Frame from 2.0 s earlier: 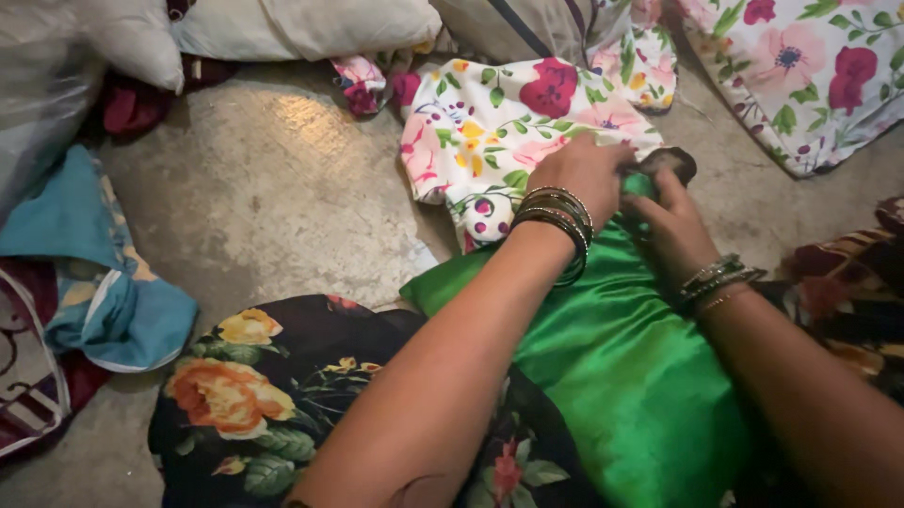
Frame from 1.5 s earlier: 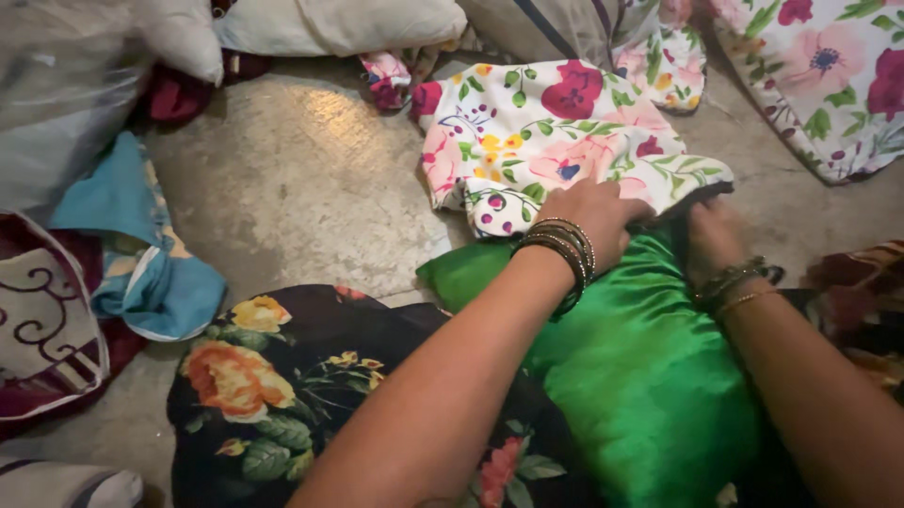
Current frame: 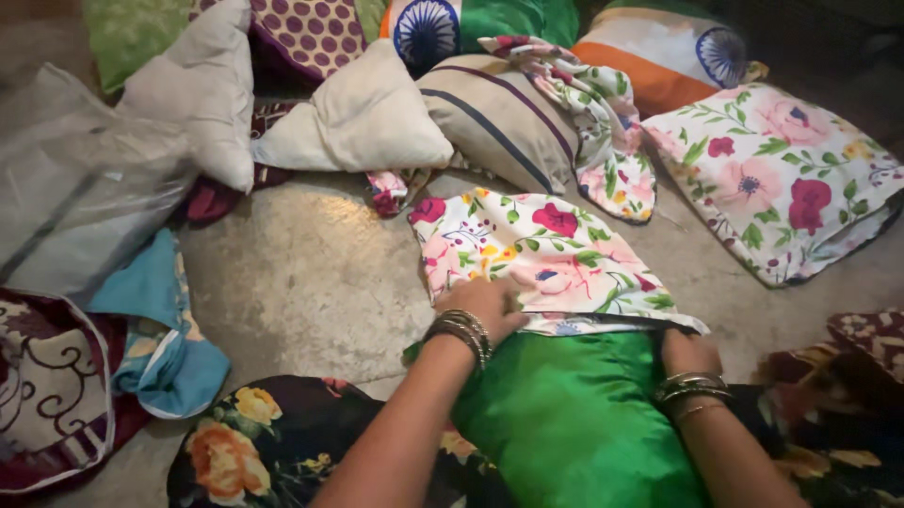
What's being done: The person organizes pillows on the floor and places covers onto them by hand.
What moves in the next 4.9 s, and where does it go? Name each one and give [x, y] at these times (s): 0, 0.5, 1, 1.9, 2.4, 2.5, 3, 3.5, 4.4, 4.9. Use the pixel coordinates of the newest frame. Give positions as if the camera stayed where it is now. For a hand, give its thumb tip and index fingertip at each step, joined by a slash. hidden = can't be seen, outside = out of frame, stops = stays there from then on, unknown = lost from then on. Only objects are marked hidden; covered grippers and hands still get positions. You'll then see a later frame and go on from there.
green satin pillow: [572, 412] [567, 400] [601, 397] [583, 367] [618, 396] [621, 390] [615, 394] [638, 408] [626, 357] [638, 370]
white floral pillow cover: [537, 261] [541, 251] [543, 238] [541, 223] [536, 229] [535, 230] [554, 236] [568, 241] [584, 228] [610, 238]
left hand: [527, 324]/[524, 294] [466, 320]/[430, 316] [483, 289]/[494, 296] [515, 264]/[492, 262] [529, 251]/[522, 246] [534, 255]/[526, 243] [558, 291]/[545, 278] [596, 355]/[560, 284] [585, 318]/[558, 253] [633, 302]/[602, 257]
right hand: [673, 325]/[685, 340] [599, 322]/[625, 318] [502, 357]/[517, 265] [564, 278]/[561, 258] [536, 293]/[556, 260] [535, 281]/[560, 243] [548, 288]/[542, 276] [631, 349]/[601, 307] [644, 290]/[640, 251] [684, 304]/[672, 298]

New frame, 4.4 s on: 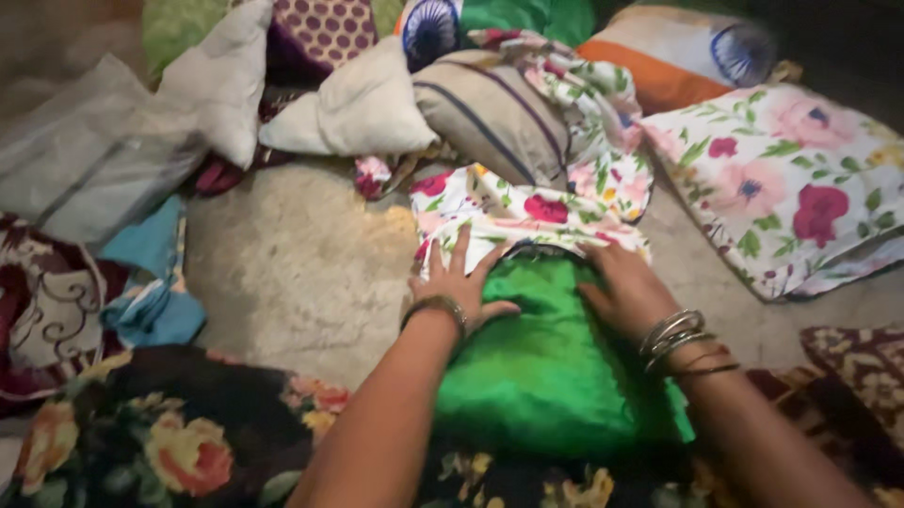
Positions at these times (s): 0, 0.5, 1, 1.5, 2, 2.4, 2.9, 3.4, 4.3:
green satin pillow: [554, 353] [558, 365] [513, 367] [529, 359] [567, 354] [592, 330] [545, 335] [513, 331] [507, 304]
white floral pillow cover: [525, 222] [546, 232] [529, 237] [517, 222] [539, 218] [621, 175] [610, 189] [587, 195] [566, 195]
left hand: [517, 310]/[501, 245] [555, 295]/[533, 250] [658, 334]/[634, 280] [613, 285]/[583, 242] [674, 243]/[588, 200] [628, 225]/[613, 156] [645, 226]/[586, 154] [619, 239]/[593, 172] [593, 233]/[622, 162]
right hand: [582, 288]/[581, 249] [619, 306]/[613, 300] [651, 330]/[651, 324] [622, 255]/[609, 250] [637, 231]/[617, 235] [679, 200]/[663, 183] [677, 213]/[675, 202] [657, 232]/[638, 223] [626, 252]/[636, 232]

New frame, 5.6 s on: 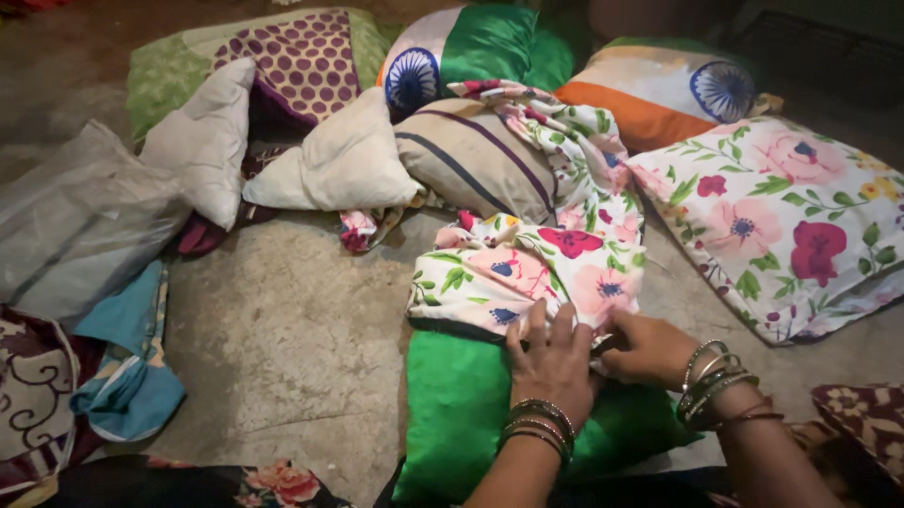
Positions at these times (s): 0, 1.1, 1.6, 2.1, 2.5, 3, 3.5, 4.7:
green satin pillow: [501, 395] [490, 390] [521, 384] [563, 367] [547, 382] [544, 382] [556, 400] [527, 431]
white floral pillow cover: [530, 275] [518, 280] [528, 274] [547, 270] [533, 269] [531, 267] [529, 280] [542, 316]
left hand: [593, 368]/[582, 329] [448, 339]/[415, 286] [453, 312]/[454, 282] [496, 324]/[507, 308] [490, 338]/[479, 315] [473, 324]/[474, 296] [467, 327]/[481, 308] [656, 446]/[632, 351]
right hand: [607, 358]/[607, 334] [503, 360]/[504, 291] [445, 386]/[458, 286] [511, 334]/[512, 258] [510, 331]/[504, 278] [547, 323]/[544, 310] [576, 324]/[579, 316] [655, 319]/[675, 342]

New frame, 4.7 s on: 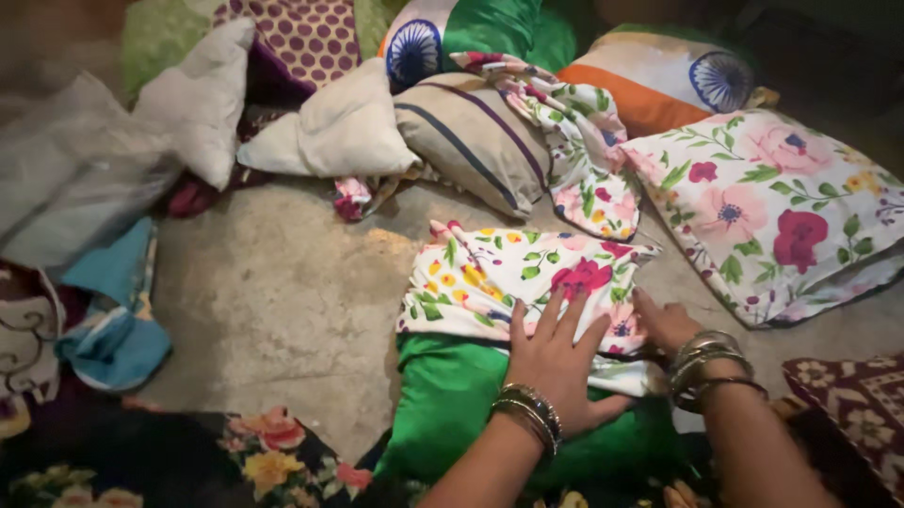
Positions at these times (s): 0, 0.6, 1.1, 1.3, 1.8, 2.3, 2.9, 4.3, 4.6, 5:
green satin pillow: [501, 395] [492, 363] [471, 366] [459, 350] [458, 336] [446, 327] [419, 328] [431, 282] [416, 314] [376, 354]
white floral pillow cover: [523, 286] [486, 259] [481, 270] [477, 259] [486, 245] [456, 234] [444, 230] [432, 197] [411, 208] [427, 252]
left hand: [620, 406]/[604, 316] [546, 325]/[538, 259] [604, 350]/[587, 262] [577, 341]/[594, 254] [544, 282]/[554, 219] [510, 267]/[520, 217] [340, 303]/[346, 296] [362, 221]/[374, 223] [385, 251]/[364, 220] [334, 244]/[346, 227]
right hand: [632, 296]/[650, 319] [612, 287]/[601, 289] [610, 287]/[579, 290] [606, 268]/[581, 275] [595, 270]/[575, 284] [487, 368]/[507, 255] [459, 283]/[464, 241] [380, 271]/[411, 192] [361, 222]/[387, 194] [375, 285]/[389, 289]

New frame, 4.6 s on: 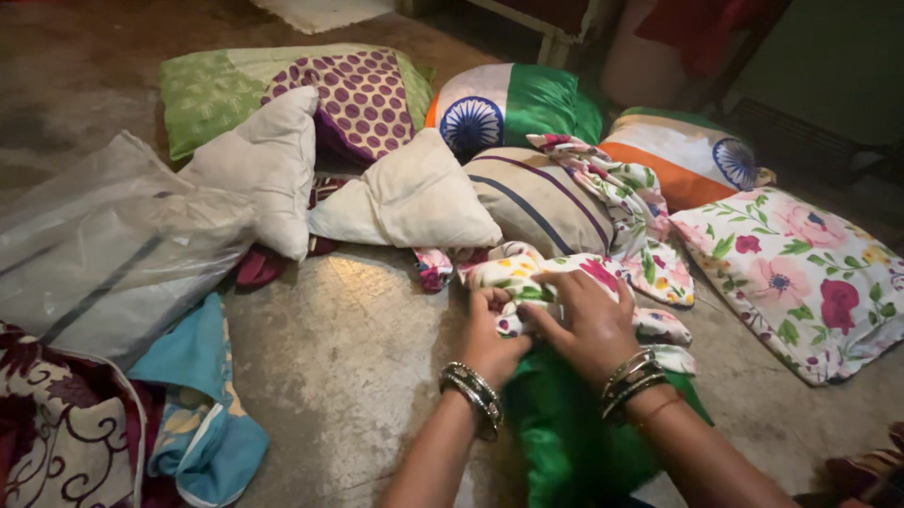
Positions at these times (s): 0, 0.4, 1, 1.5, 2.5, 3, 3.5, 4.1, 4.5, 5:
green satin pillow: [593, 402] [541, 445] [523, 425] [529, 425] [530, 413] [519, 427] [520, 436] [539, 431] [534, 441] [535, 426]
white floral pillow cover: [572, 294] [583, 335] [565, 322] [559, 320] [556, 310] [553, 323] [553, 326] [564, 328] [571, 330] [541, 325]
left hand: [530, 333]/[506, 302] [479, 327]/[495, 311] [486, 313]/[467, 295] [480, 307]/[476, 287] [468, 303]/[463, 286] [451, 345]/[454, 331] [457, 334]/[447, 329] [455, 340]/[455, 305] [466, 348]/[470, 329] [477, 351]/[481, 300]
right hand: [532, 309]/[549, 280] [519, 368]/[525, 370] [498, 295]/[501, 284] [498, 295]/[503, 284] [534, 312]/[539, 305] [491, 321]/[500, 299] [489, 366]/[485, 326] [516, 330]/[497, 309] [518, 352]/[509, 326] [616, 366]/[605, 336]

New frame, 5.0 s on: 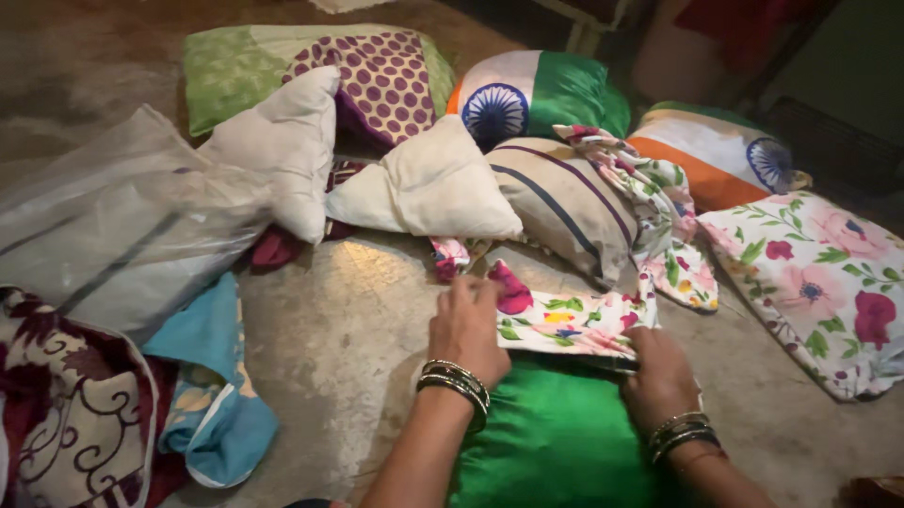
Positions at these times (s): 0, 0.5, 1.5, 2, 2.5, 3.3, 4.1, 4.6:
green satin pillow: [551, 423] [579, 449] [612, 359] [527, 394] [518, 392] [533, 405] [531, 419] [512, 428]
white floral pillow cover: [562, 320] [558, 340] [563, 214] [490, 252] [481, 254] [532, 290] [513, 313] [497, 323]
left hand: [496, 343]/[503, 291] [595, 431]/[595, 359] [539, 302]/[540, 289] [494, 333]/[488, 279] [466, 289]/[456, 269] [500, 341]/[495, 285] [533, 373]/[521, 322] [524, 379]/[519, 361]
right hand: [637, 367]/[627, 336] [637, 402]/[661, 362] [593, 228]/[594, 223] [543, 250]/[536, 228] [524, 257]/[526, 264] [570, 342]/[566, 304] [612, 329]/[615, 325] [570, 367]/[554, 343]

